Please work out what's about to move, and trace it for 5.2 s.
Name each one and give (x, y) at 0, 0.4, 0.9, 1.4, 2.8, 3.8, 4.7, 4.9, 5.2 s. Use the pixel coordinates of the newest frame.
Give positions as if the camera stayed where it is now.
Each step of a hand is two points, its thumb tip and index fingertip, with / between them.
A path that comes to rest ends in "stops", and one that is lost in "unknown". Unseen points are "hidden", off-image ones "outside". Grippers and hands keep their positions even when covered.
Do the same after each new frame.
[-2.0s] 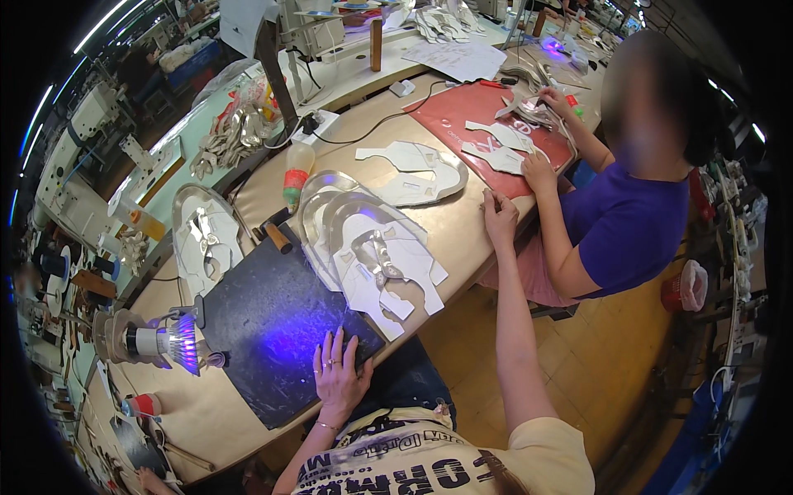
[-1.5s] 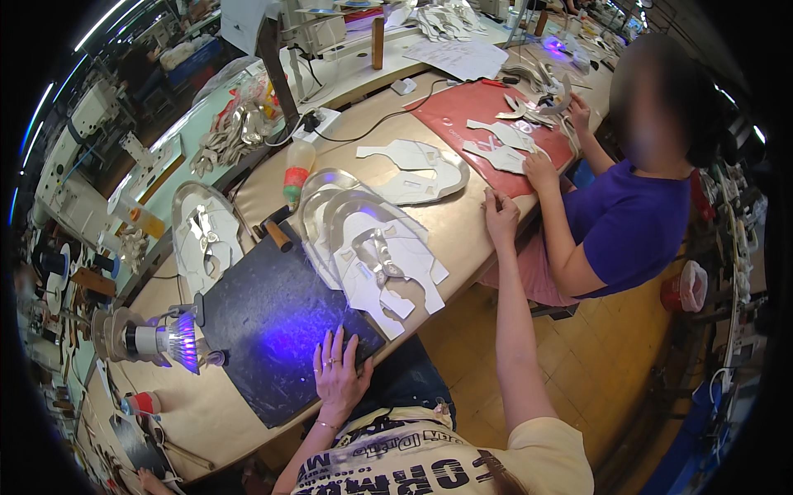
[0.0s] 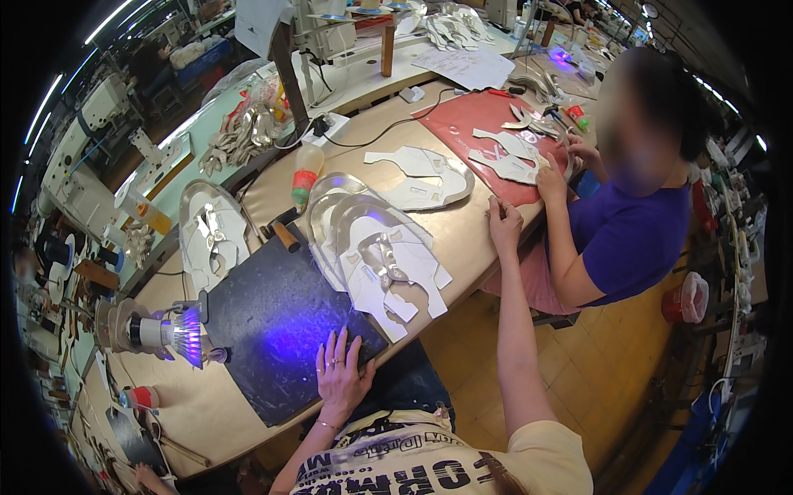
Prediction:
stack of white and gold shoe uppers: (377, 254) (377, 254) (374, 247) (359, 251) (386, 249) (360, 243) stops
right hand: (492, 198)/(490, 203) (496, 199)/(494, 200) (393, 237)/(415, 214) (378, 250)/(390, 231) (406, 234)/(423, 226) (362, 232)/(365, 218) stops

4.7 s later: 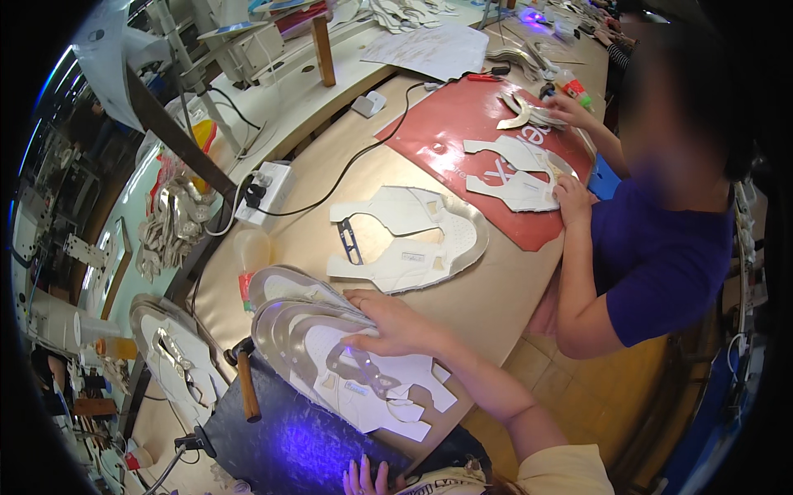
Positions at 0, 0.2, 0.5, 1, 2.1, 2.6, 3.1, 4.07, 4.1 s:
right hand: (348, 342)/(347, 300) (347, 341)/(348, 301) (345, 342)/(347, 301) (361, 285)/(369, 254) (367, 295)/(377, 295) (369, 291)/(380, 292) stops

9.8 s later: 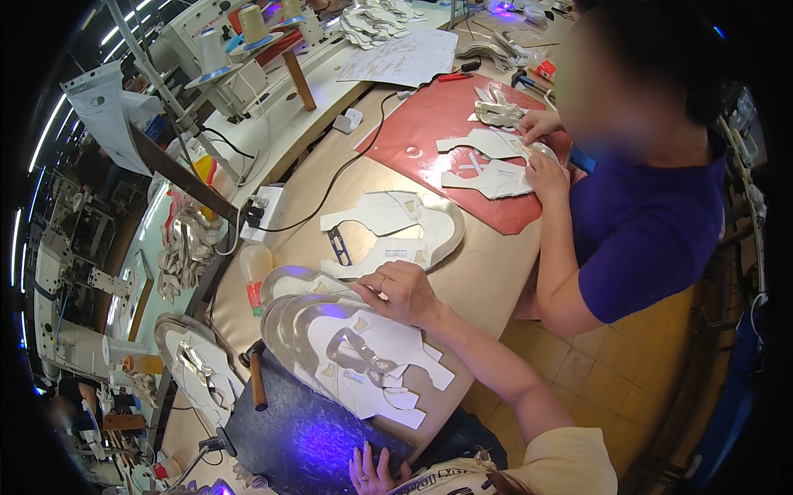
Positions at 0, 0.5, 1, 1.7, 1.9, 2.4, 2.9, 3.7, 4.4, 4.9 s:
right hand: (359, 287)/(367, 287) (360, 286)/(367, 286) (361, 287)/(369, 284) (360, 287)/(368, 285) (360, 287)/(368, 285) (360, 286)/(367, 285) (361, 287)/(368, 285) (369, 275)/(375, 274) (374, 274)/(377, 270) (365, 309)/(361, 283)

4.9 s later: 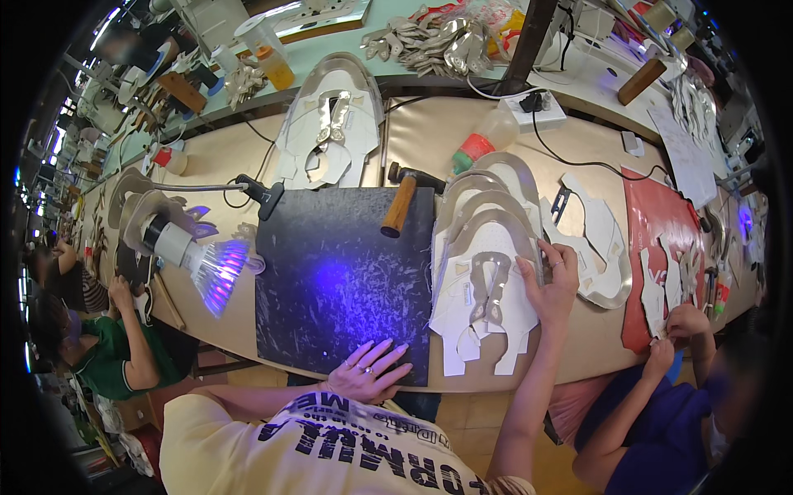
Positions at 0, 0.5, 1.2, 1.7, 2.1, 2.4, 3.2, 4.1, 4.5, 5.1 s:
left hand: (395, 385)/(408, 364) (394, 385)/(404, 365) (387, 377)/(395, 356) (391, 376)/(401, 355) (402, 372)/(413, 351) (407, 371)/(416, 350) (406, 368)/(415, 347) (406, 374)/(417, 353) (408, 377)/(419, 354) (467, 283)/(465, 236)
right hand: (521, 260)/(542, 243) (522, 261)/(541, 243) (601, 246)/(611, 240) (572, 323)/(569, 319) (571, 319)/(569, 316) (574, 314)/(570, 312) (554, 318)/(556, 318) (558, 322)/(558, 321) (558, 319)/(560, 317) (534, 306)/(542, 313)

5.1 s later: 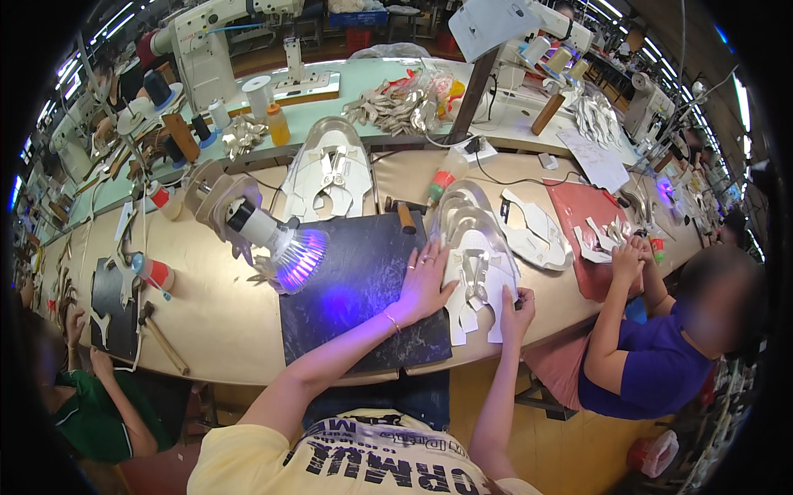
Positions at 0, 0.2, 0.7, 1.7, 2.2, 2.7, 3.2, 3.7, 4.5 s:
stack of white and gold shoe uppers: (473, 260) (477, 259) (477, 259) (473, 251) (477, 251) (479, 250) (475, 247) (456, 230) (456, 230)
left hand: (453, 279)/(444, 244) (458, 283)/(456, 246) (474, 247)/(455, 215) (487, 288)/(490, 254) (467, 263)/(459, 227) (459, 257)/(451, 227) (466, 260)/(459, 234) (474, 263)/(464, 236) unknown
right hand: (506, 287)/(513, 293) (512, 290)/(517, 298) (513, 289)/(519, 297) (514, 293)/(518, 303) (512, 293)/(517, 303) (511, 293)/(516, 302) (534, 289)/(538, 295) (392, 104)/(399, 98) (426, 114)/(440, 99)

